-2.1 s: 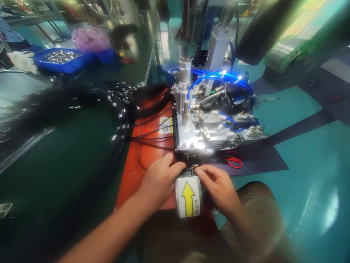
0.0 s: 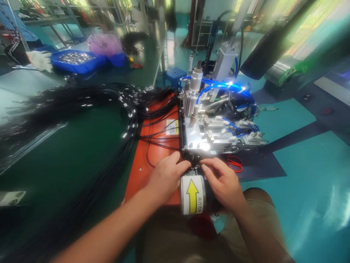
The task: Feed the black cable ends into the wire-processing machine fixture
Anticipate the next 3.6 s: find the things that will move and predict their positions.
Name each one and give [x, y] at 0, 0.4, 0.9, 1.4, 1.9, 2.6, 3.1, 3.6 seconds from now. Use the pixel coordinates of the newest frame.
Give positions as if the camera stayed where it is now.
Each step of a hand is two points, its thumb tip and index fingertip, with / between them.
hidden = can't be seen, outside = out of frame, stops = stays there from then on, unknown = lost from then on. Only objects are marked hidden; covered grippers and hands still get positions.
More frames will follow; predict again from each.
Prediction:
black cable: [148, 161] [149, 161] [149, 161] [147, 162] [149, 170] [140, 184] stops
black cable: hidden hidden hidden hidden hidden [128, 150] [124, 150] [142, 155]
left hand: [182, 168]/[188, 167] [182, 168]/[188, 167] [182, 168]/[188, 167] [180, 169]/[187, 167] [179, 176]/[181, 176] [126, 160]/[120, 162] [117, 162]/[117, 162] [153, 145]/[150, 145]
right hand: [205, 167]/[200, 164] [203, 164]/[200, 166] [203, 163]/[200, 167] [202, 163]/[199, 168] [205, 189]/[203, 195] [180, 220]/[181, 229] [183, 221]/[184, 231] outside/[135, 252]

